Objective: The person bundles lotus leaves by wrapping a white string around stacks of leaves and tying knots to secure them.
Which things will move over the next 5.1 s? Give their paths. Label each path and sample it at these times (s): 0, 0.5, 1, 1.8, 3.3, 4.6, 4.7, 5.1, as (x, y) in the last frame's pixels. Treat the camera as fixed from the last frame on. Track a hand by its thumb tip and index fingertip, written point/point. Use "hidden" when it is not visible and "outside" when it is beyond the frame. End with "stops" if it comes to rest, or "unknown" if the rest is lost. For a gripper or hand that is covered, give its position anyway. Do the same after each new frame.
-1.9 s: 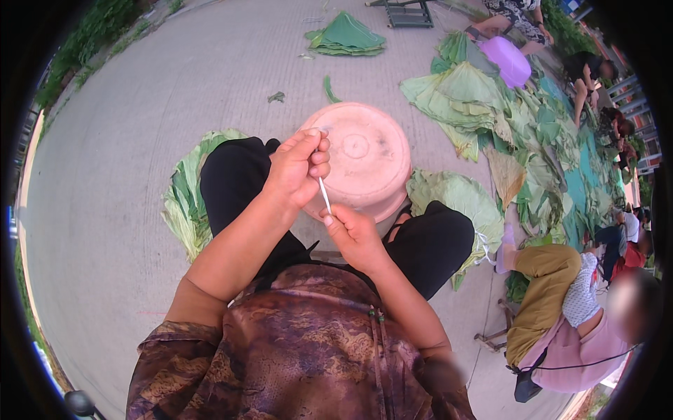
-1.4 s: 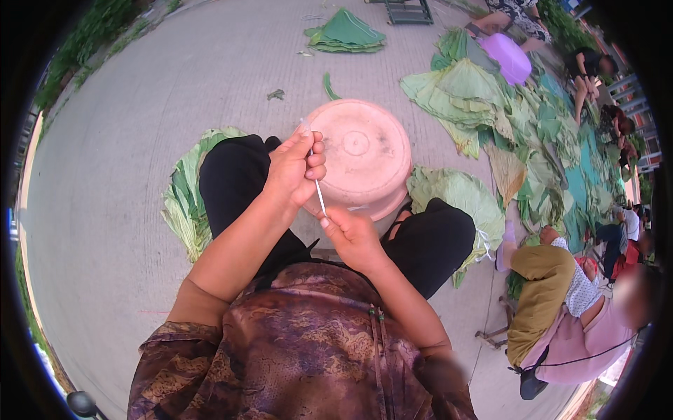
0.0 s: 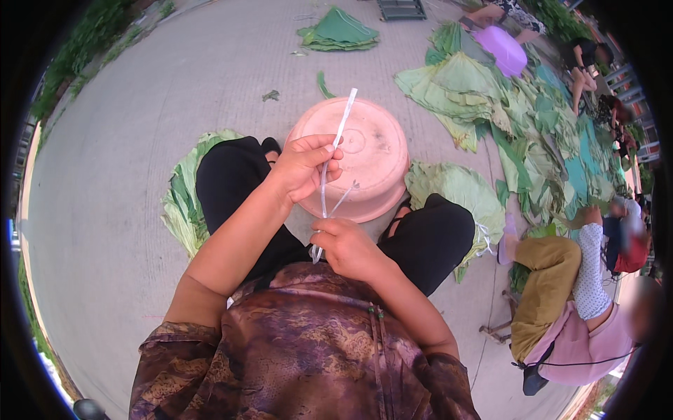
white plastic string: (324, 207) (366, 183) (353, 219) (352, 226) (343, 237) (343, 233) (343, 228) (366, 166)
left hand: (332, 146)/(340, 139) (356, 185)/(360, 183) (362, 177)/(363, 169) (356, 179)/(357, 176) (353, 191)/(356, 187) (356, 187)/(355, 189) (358, 184)/(358, 186) (312, 139)/(316, 142)
right hand: (328, 244)/(317, 237) (384, 169)/(383, 156) (363, 184)/(361, 179) (361, 183)/(360, 181) (361, 191)/(360, 179) (366, 188)/(366, 188) (368, 184)/(368, 184) (430, 170)/(427, 170)

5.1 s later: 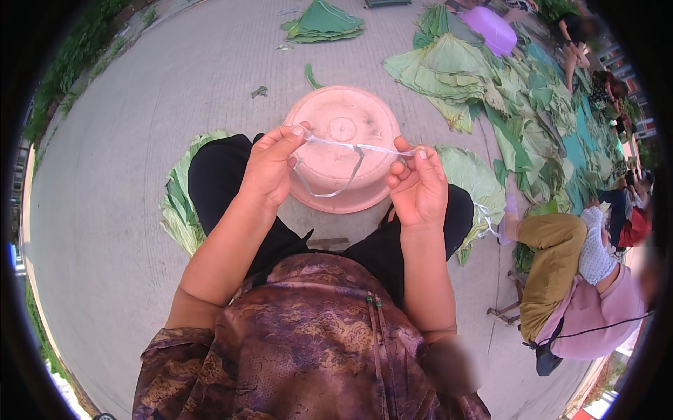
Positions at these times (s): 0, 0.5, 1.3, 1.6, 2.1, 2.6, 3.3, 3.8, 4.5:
white plastic string: (355, 150) (354, 122) (333, 146) (334, 142) (341, 132) (344, 131) (337, 135) stops
left hand: (299, 128)/(302, 130) (200, 113)/(212, 107) (142, 141)/(146, 140) (142, 143)/(147, 142) (179, 144)/(183, 145) (202, 145)/(197, 153) (237, 107)/(232, 95) (315, 154)/(321, 137) (300, 93)/(299, 83)
right hand: (421, 149)/(418, 149) (507, 168)/(501, 163) (534, 180)/(527, 173) (541, 178)/(536, 175) (512, 150)/(512, 151) (490, 155)/(498, 157) (430, 143)/(431, 134) (397, 147)/(398, 136) (346, 134)/(342, 130)

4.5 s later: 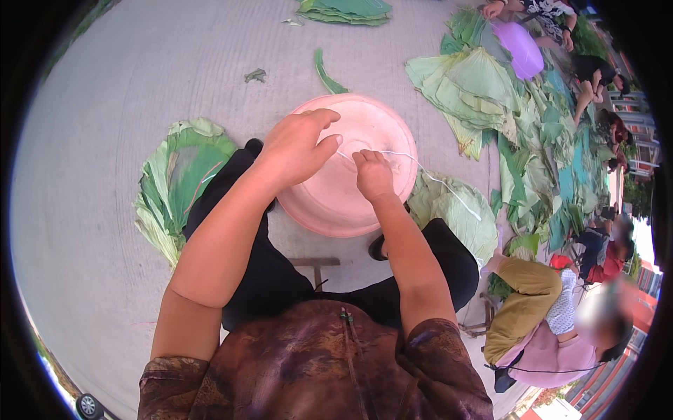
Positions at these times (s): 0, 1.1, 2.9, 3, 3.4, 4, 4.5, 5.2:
left hand: (335, 137)/(332, 114) (335, 181)/(338, 147) (330, 181)/(337, 157) (330, 181)/(337, 157) (330, 187)/(335, 157) (322, 171)/(330, 150) (275, 149)/(267, 140) (147, 218)/(144, 213)
right hand: (363, 162)/(359, 157) (386, 165)/(382, 150) (423, 181)/(423, 180) (423, 181)/(423, 181) (433, 182)/(441, 170) (351, 185)/(352, 167) (352, 189)/(353, 170) (355, 193)/(355, 167)

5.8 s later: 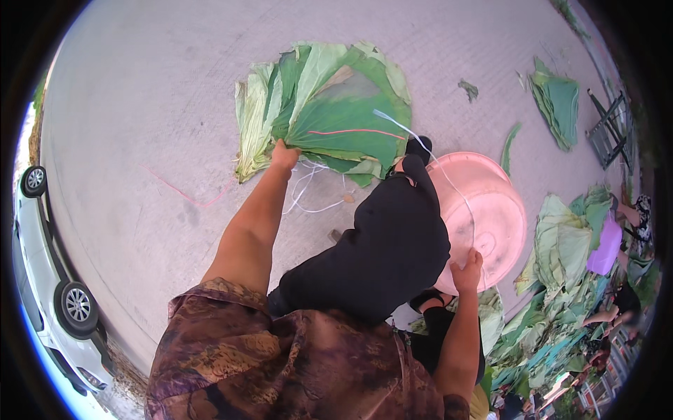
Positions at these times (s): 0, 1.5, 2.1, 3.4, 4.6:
white plastic string: (472, 244) (472, 243) (472, 242) (489, 214) (489, 214)
bunch of folded lotus leaves: (339, 110) (337, 101) (328, 53) (606, 222) (533, 165)
left hand: (292, 148)/(283, 139) (301, 124)/(298, 122) (257, 89)/(265, 85) (509, 347)/(539, 353) (517, 303)/(529, 282)
right hand: (452, 259)/(473, 244) (450, 258)/(471, 243) (450, 255)/(469, 242) (524, 387)/(554, 348) (494, 298)/(514, 292)

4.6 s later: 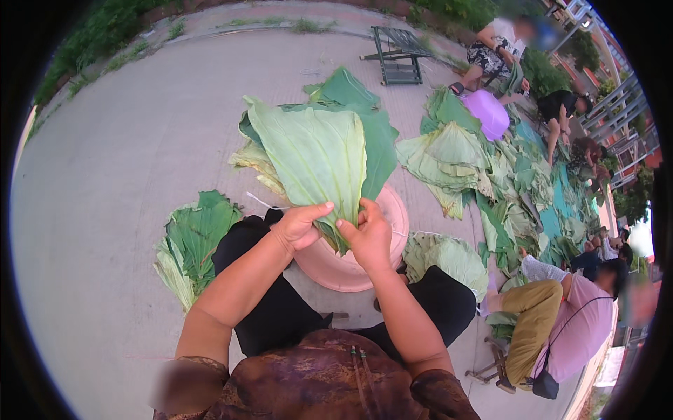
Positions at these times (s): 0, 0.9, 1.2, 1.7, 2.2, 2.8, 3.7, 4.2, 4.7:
bunch of folded lotus leaves: (321, 147) (256, 160) (271, 164) (280, 164) (289, 165) (288, 164) (296, 168) (262, 166) (278, 164)
folded pale green lotus leaf: (319, 155) (343, 171) (357, 203) (357, 219) (361, 216) (358, 216) (339, 235) (339, 235) hidden
folded pale green lotus leaf: (370, 126) (277, 127) (284, 158) (282, 159) (290, 163) (300, 162) (331, 158) (348, 209) (346, 223)
left hand: (333, 202)/(342, 189) (283, 174)/(288, 159) (274, 172)/(275, 162) (278, 167)/(279, 161) (287, 171)/(288, 166) (296, 172)/(300, 168) (312, 184)/(315, 174) (270, 167)/(265, 157) (282, 170)/(277, 160)
right hand: (345, 222)/(357, 205) (409, 210)/(406, 199) (404, 231)/(399, 224) (407, 233)/(405, 226) (346, 245)/(350, 226) (346, 256)/(342, 253) (346, 213)/(343, 187) (405, 236)/(397, 223) (410, 236)/(402, 228)

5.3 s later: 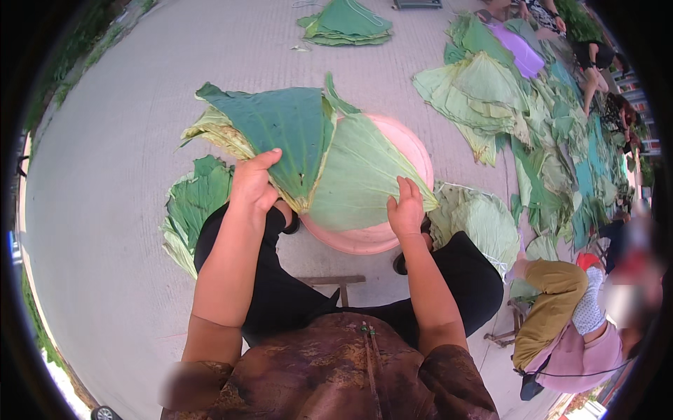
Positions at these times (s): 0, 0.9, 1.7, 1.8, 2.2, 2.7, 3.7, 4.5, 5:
bunch of folded lotus leaves: (273, 134) (257, 133) (266, 144) (270, 152) (282, 178) (301, 222) (315, 227) (357, 229) (327, 263)
folded pale green lotus leaf: (360, 176) (351, 216) stops
left hand: (276, 148)/(273, 134) (295, 151)/(310, 146) (299, 165)/(318, 159) (298, 173)/(318, 167) (324, 212)/(334, 192) (347, 249)/(355, 232) (344, 237)/(356, 224) (340, 242)/(351, 224) (324, 252)/(334, 223)
right hand: (394, 195)/(400, 175) (306, 187)/(308, 153) (307, 212)/(313, 166) (310, 224)/(313, 174) (338, 251)/(334, 205) (346, 275)/(345, 239) (360, 292)/(355, 245) (369, 261)/(363, 233) (402, 243)/(402, 222)

